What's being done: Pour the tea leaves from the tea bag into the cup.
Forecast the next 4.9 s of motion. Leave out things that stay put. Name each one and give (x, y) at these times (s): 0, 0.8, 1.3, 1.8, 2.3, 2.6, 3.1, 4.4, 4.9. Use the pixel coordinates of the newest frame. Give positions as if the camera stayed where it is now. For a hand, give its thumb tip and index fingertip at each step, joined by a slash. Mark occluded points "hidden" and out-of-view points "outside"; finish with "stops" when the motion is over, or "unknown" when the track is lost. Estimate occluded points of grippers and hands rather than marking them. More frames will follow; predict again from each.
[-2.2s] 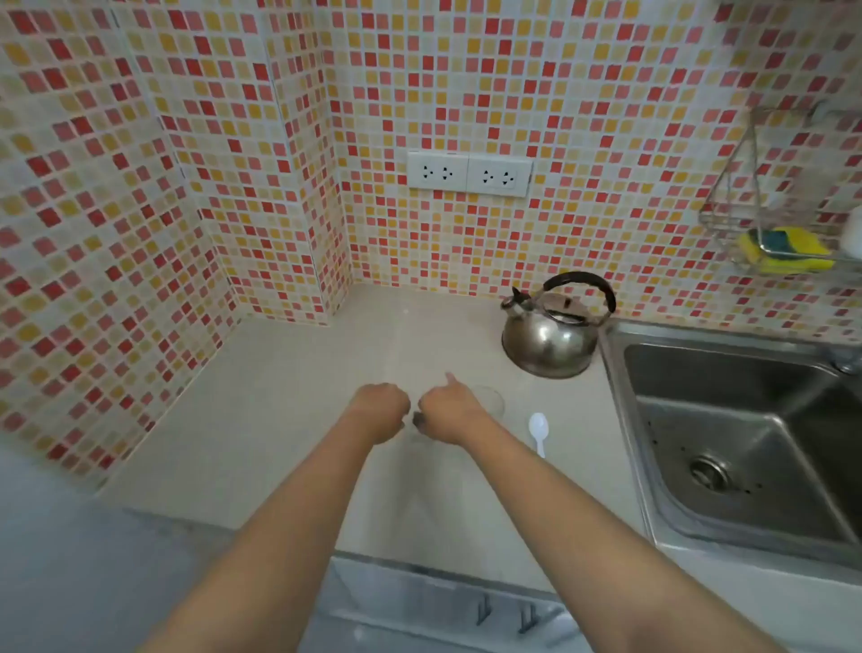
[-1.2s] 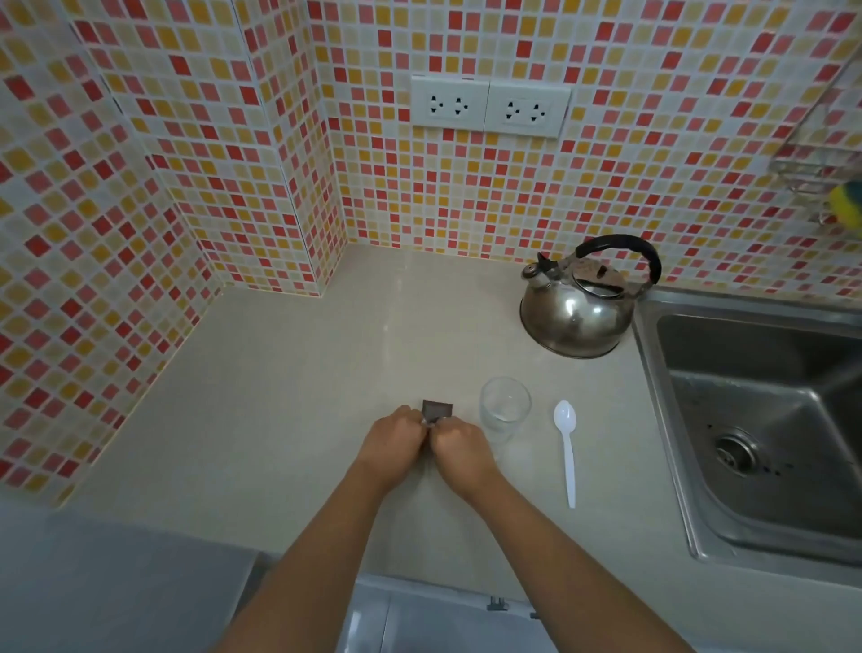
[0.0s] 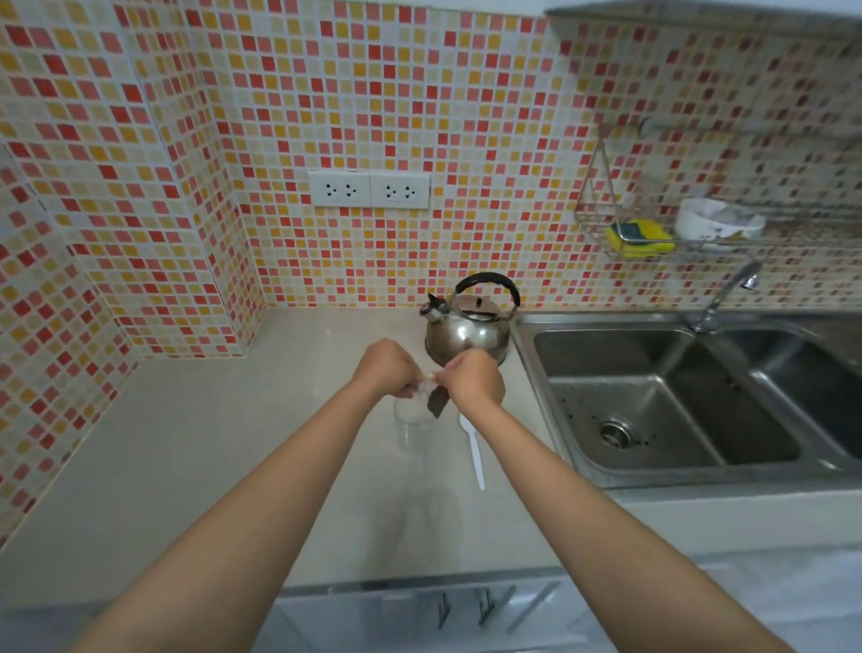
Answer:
small clear tea bag: (434, 396) (417, 397) (424, 407) (426, 401) (424, 394) (422, 390) (420, 384) (408, 377) (395, 385)
left hand: (411, 382)/(415, 386) (429, 381)/(426, 385) (427, 392)/(427, 397) (421, 389)/(418, 393) (420, 394)/(420, 396) (419, 385)/(420, 394) (416, 384)/(415, 378) (424, 384)/(421, 357) (414, 394)/(406, 359)
right hand: (432, 372)/(445, 378) (434, 373)/(430, 385) (437, 387)/(434, 397) (432, 385)/(428, 402) (420, 378)/(425, 399) (432, 376)/(427, 393) (420, 381)/(424, 396) (412, 371)/(429, 370) (471, 440)/(483, 435)

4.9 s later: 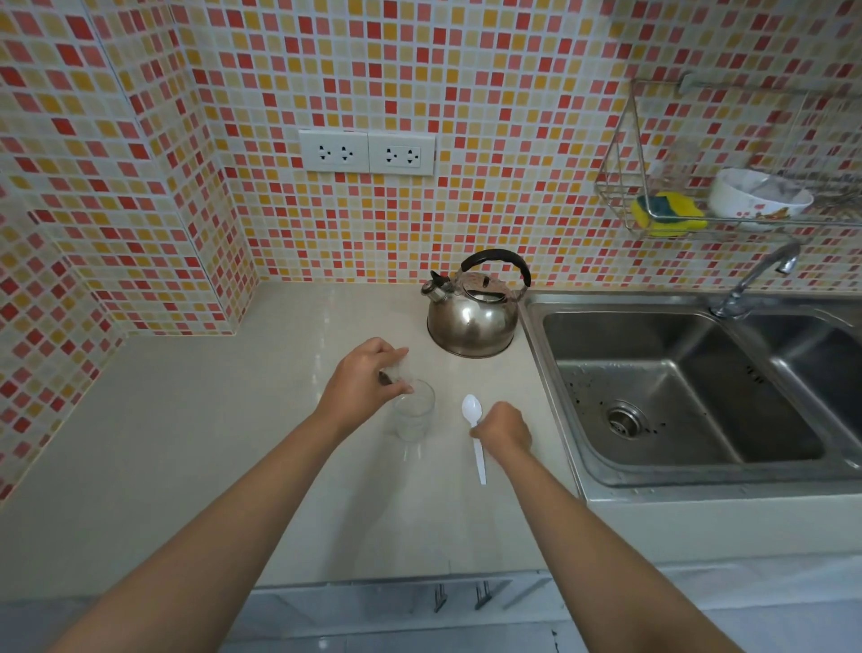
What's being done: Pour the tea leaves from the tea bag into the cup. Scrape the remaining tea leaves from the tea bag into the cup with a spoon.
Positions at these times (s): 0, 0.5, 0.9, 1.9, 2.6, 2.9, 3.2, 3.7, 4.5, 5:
small clear tea bag: (392, 376) (389, 373) (387, 362) (405, 391) (415, 398) (417, 404) (417, 403) (416, 405) (414, 402) (411, 395)
white plastic spoon: (477, 438) (481, 380) (447, 357) (458, 388) (460, 391) (461, 392) (460, 393) (462, 394) (460, 394) (479, 435)
left hand: (412, 386)/(404, 347) (410, 389)/(405, 351) (405, 377)/(396, 339) (404, 406)/(407, 382) (400, 385)/(405, 382) (404, 377)/(410, 380) (402, 376)/(410, 375) (402, 385)/(416, 376) (398, 375)/(404, 379) (402, 388)/(404, 377)
right hand: (473, 433)/(486, 427) (492, 399)/(485, 393) (455, 362)/(451, 350) (469, 391)/(462, 382) (475, 394)/(464, 385) (478, 394)/(463, 385) (476, 394)/(462, 385) (474, 395)/(462, 385) (474, 392)/(464, 385) (477, 435)/(488, 440)

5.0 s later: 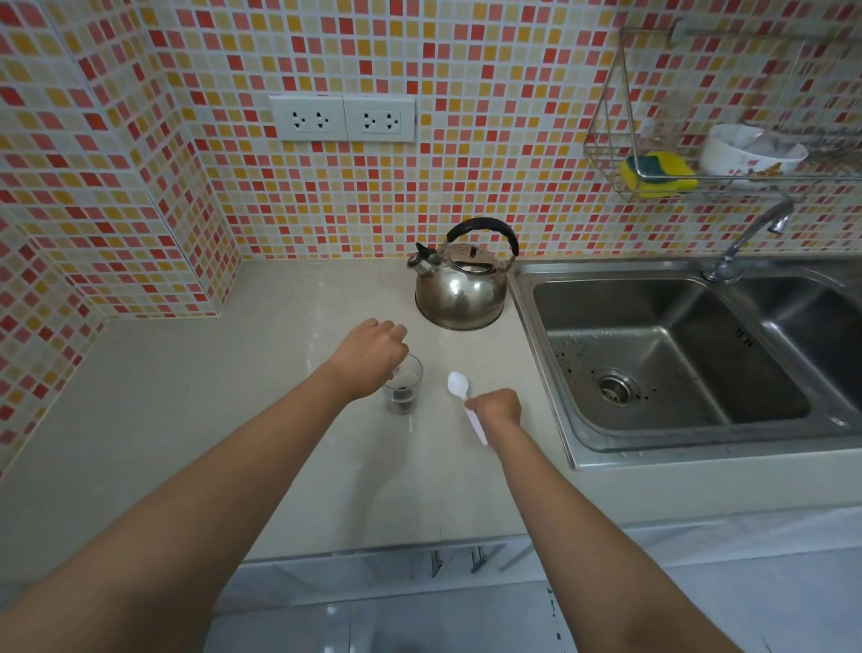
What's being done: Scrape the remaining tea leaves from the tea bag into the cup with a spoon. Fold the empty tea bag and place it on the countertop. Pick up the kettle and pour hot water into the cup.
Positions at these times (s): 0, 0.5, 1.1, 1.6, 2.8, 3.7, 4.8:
small clear tea bag: (397, 369) (391, 352) (395, 344) (396, 360) (382, 344) (324, 410) (335, 412)
left hand: (388, 362)/(390, 351) (403, 361)/(396, 330) (385, 343)/(380, 334) (389, 347)/(388, 347) (368, 362)/(367, 359) (308, 416)/(311, 414) (417, 243)/(410, 237)
right hand: (466, 406)/(477, 410) (461, 373)/(468, 383) (410, 343)/(407, 343) (403, 344)/(400, 345) (404, 342)/(401, 341) (357, 410)/(348, 408) (443, 237)/(450, 221)

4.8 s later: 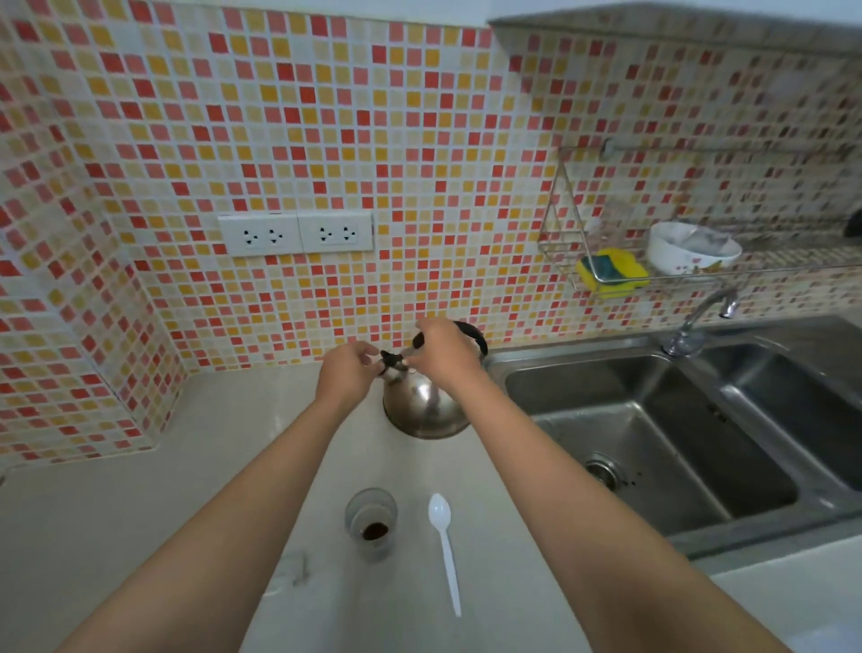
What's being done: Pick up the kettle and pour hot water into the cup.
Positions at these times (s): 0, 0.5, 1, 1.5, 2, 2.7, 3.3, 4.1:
steel kettle with black handle: (426, 392) (434, 387) (433, 390) (455, 383) (479, 448) (482, 501) stops
left hand: (382, 360)/(375, 352) (393, 363)/(382, 346) (388, 357)/(383, 349) (392, 343)/(389, 336) (400, 404)/(395, 390) (389, 469)/(385, 451) (386, 478)/(382, 460) (388, 477)/(383, 460)
right hand: (410, 354)/(416, 335) (446, 337)/(432, 322) (441, 342)/(432, 328) (455, 321)/(438, 300) (459, 374)/(437, 351) (435, 436)/(410, 413) (423, 442)/(399, 427) (423, 444)/(398, 428)

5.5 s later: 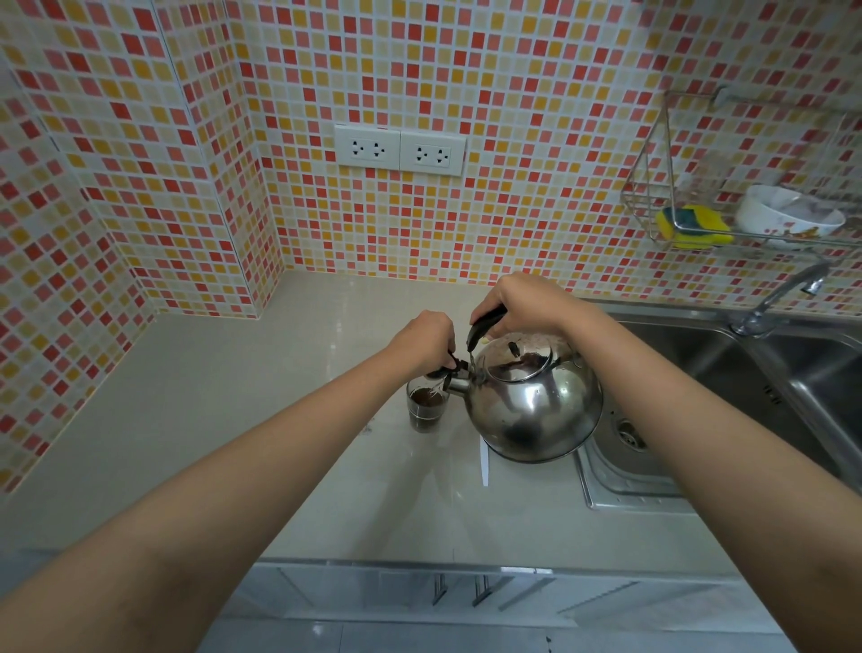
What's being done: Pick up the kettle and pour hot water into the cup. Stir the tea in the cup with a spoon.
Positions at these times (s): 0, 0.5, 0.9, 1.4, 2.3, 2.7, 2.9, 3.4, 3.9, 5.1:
white plastic spoon: (483, 455) (483, 455) (483, 455) (483, 455) (483, 455) (483, 455) (483, 455) (483, 443) (482, 443) (432, 382)
steel kettle with black handle: (533, 394) (524, 391) (518, 354) (506, 321) (493, 321) stops
left hand: (454, 363)/(450, 350) (450, 353)/(446, 340) (455, 307)/(452, 298) (463, 285)/(459, 280) (453, 283)/(448, 277) (441, 279)/(434, 274) (417, 298)/(414, 288) (426, 423)/(417, 378) stops
right hand: (488, 336)/(469, 321) (501, 335)/(479, 320) (522, 289)/(519, 285) (526, 278)/(514, 271) (511, 280)/(499, 272) (510, 280)/(504, 265) (511, 272)/(513, 250) (476, 431)/(489, 424) (480, 454)/(488, 455) (437, 371)/(435, 375)

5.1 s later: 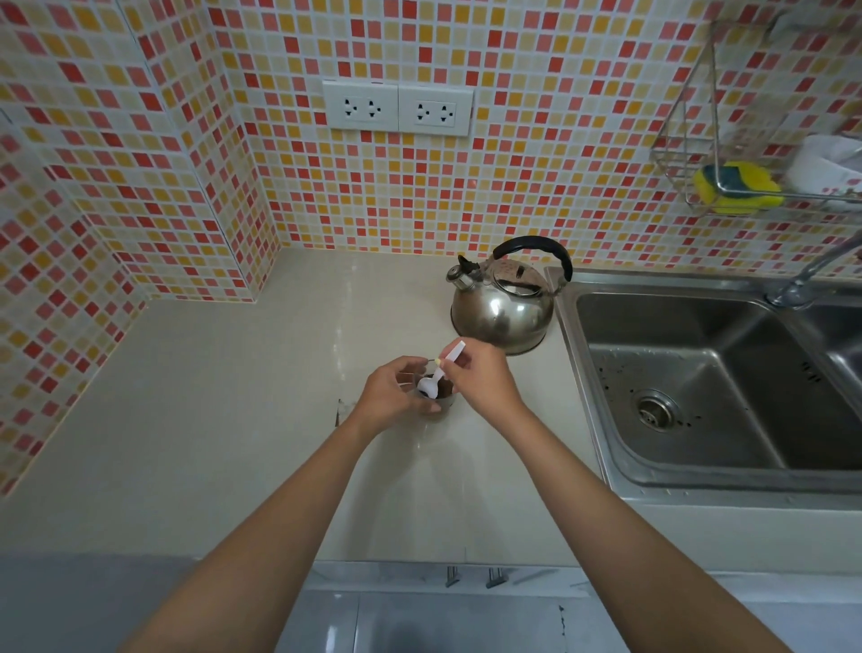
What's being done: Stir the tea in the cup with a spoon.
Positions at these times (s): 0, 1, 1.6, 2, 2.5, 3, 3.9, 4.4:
white plastic spoon: (440, 369) (443, 367) (442, 369) (452, 372) (465, 363) (443, 380) (439, 372) (439, 380)
right hand: (444, 361)/(442, 366) (444, 360)/(438, 373) (442, 365)/(436, 371) (452, 365)/(446, 375) (481, 347)/(474, 351) (444, 375)/(443, 383) (439, 366)/(435, 374) (437, 372)/(438, 383)

